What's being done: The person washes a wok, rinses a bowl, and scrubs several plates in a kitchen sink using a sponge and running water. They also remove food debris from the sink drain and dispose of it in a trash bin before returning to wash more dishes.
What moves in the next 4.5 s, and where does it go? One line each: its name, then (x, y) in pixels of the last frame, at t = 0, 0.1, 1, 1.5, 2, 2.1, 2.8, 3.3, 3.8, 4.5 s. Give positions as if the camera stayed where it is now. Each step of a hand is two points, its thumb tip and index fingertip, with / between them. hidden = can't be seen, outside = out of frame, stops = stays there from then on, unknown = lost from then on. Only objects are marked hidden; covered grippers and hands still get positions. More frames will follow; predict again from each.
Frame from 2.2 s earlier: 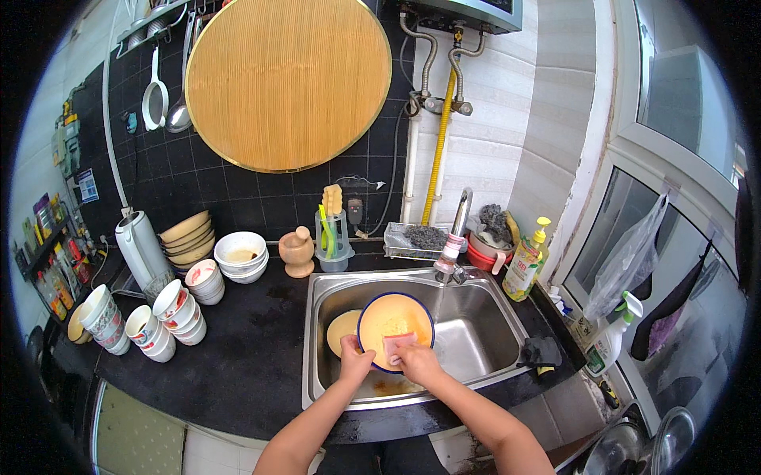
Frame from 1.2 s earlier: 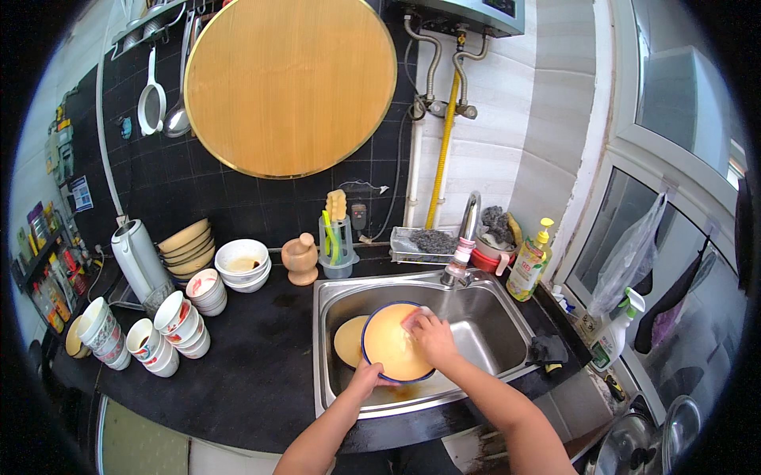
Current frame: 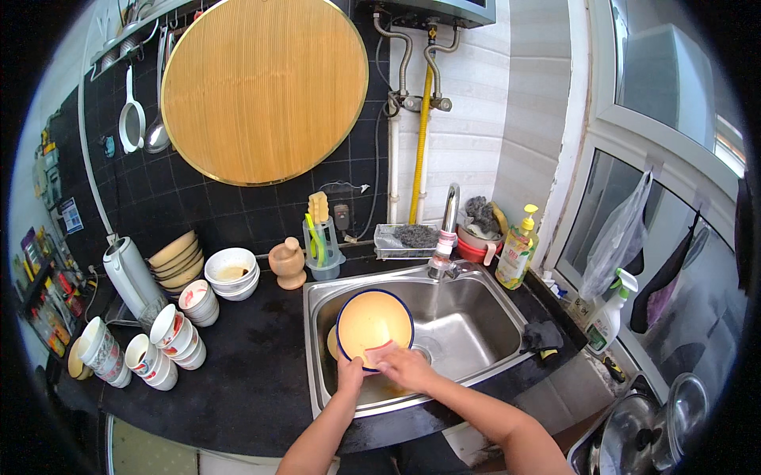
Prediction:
pink dish sponge: (379, 355) (398, 332) (400, 307) (397, 363) (442, 322) (441, 323) (391, 308) (407, 307) (439, 340) (468, 323)
yellow bowl with blue rim: (375, 329) (376, 332) (405, 341) (401, 333) (400, 341) (396, 341) (394, 342) (412, 350) (437, 313) (437, 335)
left hand: (362, 362)/(351, 338) (364, 363)/(358, 341) (384, 367)/(384, 345) (364, 343)/(378, 343) (355, 341)/(372, 339) (351, 342)/(368, 336) (377, 335)/(384, 332) (389, 348)/(393, 342) (425, 340)/(426, 335) (428, 365)/(427, 359)
right hand: (387, 365)/(388, 358) (399, 351)/(400, 342) (406, 330)/(400, 318) (394, 363)/(395, 351) (434, 315)/(426, 317) (433, 317)/(428, 319) (395, 326)/(389, 311) (412, 315)/(405, 309) (448, 324)/(448, 327) (479, 315)/(479, 318)

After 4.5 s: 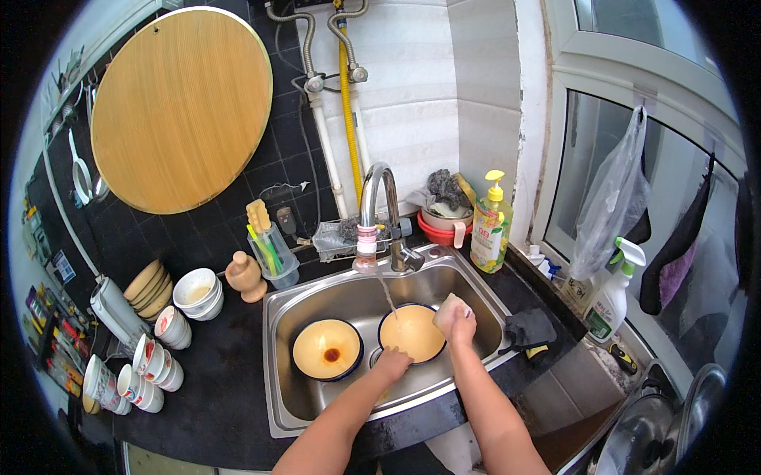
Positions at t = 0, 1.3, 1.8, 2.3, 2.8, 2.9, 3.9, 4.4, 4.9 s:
pink dish sponge: (447, 315) (400, 349) (359, 329) (340, 331) (343, 323) (327, 325) (356, 345) (367, 318) (316, 353)
yellow bowl with dark rim: (327, 348) (324, 336) (351, 342) (361, 345) (373, 354) (361, 352) (335, 331) (347, 341) (343, 337)
left hand: (408, 365)/(407, 359) (308, 361)/(304, 351) (331, 371)/(321, 352) (338, 374)/(329, 347) (343, 381)/(344, 356) (334, 383)/(334, 355) (324, 371)/(309, 344) (328, 375)/(324, 349) (327, 375)/(328, 353)
right hand: (458, 305)/(460, 308) (398, 342)/(401, 338) (360, 349)/(355, 337) (347, 356)/(340, 340) (353, 339)/(348, 331) (338, 340)/(334, 331) (364, 365)/(350, 350) (370, 332)/(365, 321) (321, 366)/(318, 362)

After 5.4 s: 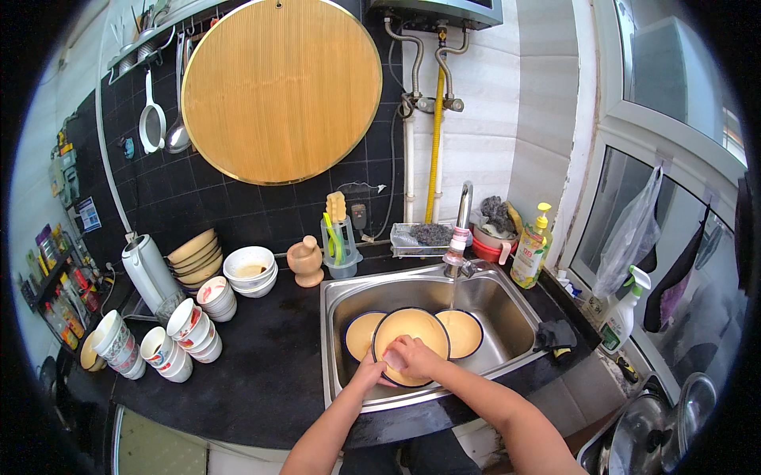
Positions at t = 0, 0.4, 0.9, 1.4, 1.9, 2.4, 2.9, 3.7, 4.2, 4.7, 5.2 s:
pink dish sponge: (394, 357) (373, 343) (405, 322) (406, 340) (433, 323) (427, 320) (494, 304) (487, 313) (478, 318) (449, 345) (396, 348)
yellow bowl with dark rim: (410, 344) (415, 340) (391, 330) (391, 339) (387, 336) (394, 313) (438, 313) (457, 332) stops
yellow bowl with blue rim: (363, 336) (363, 336) (363, 336) (363, 336) (363, 336) (363, 336) (363, 336) (405, 330) (390, 336) (402, 328) (395, 331)
left hand: (385, 367)/(382, 342) (388, 367)/(389, 346) (376, 359)/(371, 337) (359, 338)/(368, 343) (343, 336)/(358, 333) (365, 310)/(374, 309) (440, 338)/(439, 337) (378, 346)/(369, 345) (354, 358)/(355, 360) (362, 344)/(358, 340) (365, 352)/(358, 340)
right hand: (402, 365)/(391, 347) (385, 357)/(373, 342) (410, 341)/(405, 321) (397, 346)/(403, 341) (426, 319)/(425, 320) (424, 324)/(429, 324) (495, 306)/(498, 307) (491, 312)/(493, 313) (483, 314)/(484, 313) (453, 337)/(450, 336) (406, 359)/(399, 350)

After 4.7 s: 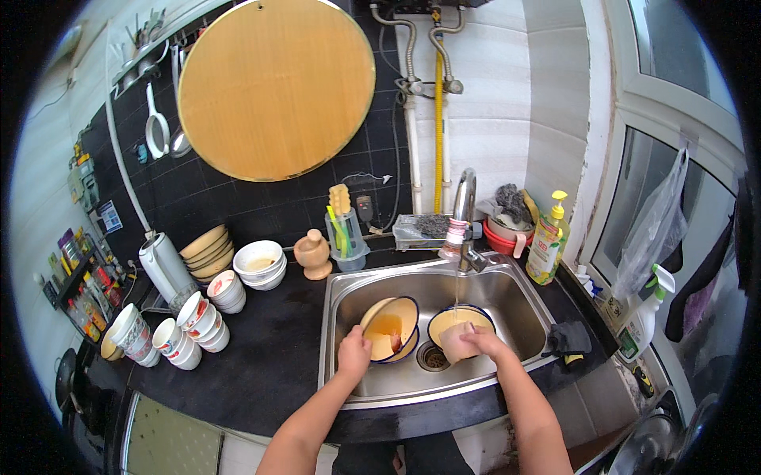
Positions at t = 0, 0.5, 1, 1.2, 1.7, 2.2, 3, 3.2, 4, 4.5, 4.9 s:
pink dish sponge: (458, 343) (402, 344) (412, 325) (382, 335) (419, 317) (402, 300) (381, 349) (413, 330) (453, 315) (454, 311) (402, 333)
yellow bowl with blue rim: (388, 328) (396, 327) (406, 330) (407, 328) (397, 323) (418, 334) (400, 320) (401, 327) (422, 329) (415, 336) (382, 321)
left hand: (366, 338)/(362, 334) (369, 347)/(362, 334) (381, 356)/(376, 331) (380, 355)/(377, 331) (375, 351)/(365, 324) (387, 358)/(386, 331) (373, 348)/(365, 323) (373, 349)/(369, 326) (368, 331)/(378, 330) (379, 343)/(386, 329) (368, 331)/(367, 317)
right hand: (461, 335)/(460, 333) (410, 356)/(404, 345) (412, 341)/(406, 328) (393, 349)/(388, 337) (422, 338)/(422, 326) (405, 318)/(401, 305) (389, 373)/(380, 348) (413, 372)/(408, 332) (436, 309)/(435, 310) (452, 317)/(451, 317) (410, 353)/(401, 336)

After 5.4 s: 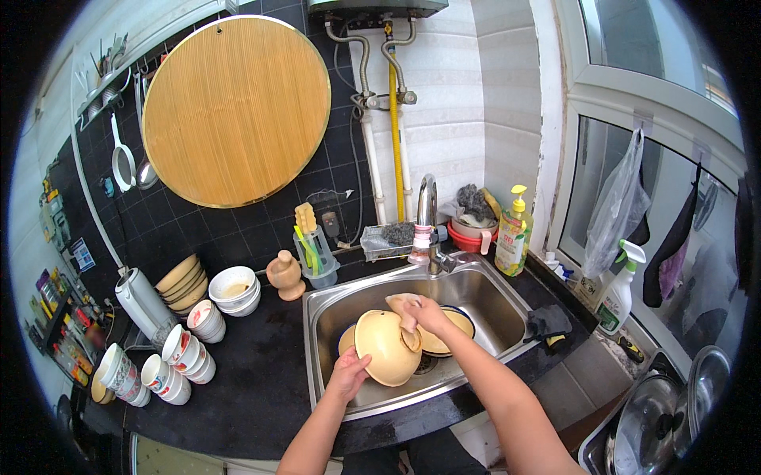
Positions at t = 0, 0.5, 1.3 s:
pink dish sponge: (403, 308) (404, 320) (411, 322)
right hand: (404, 303)/(407, 301) (409, 334)/(399, 324) (416, 326)/(410, 320)

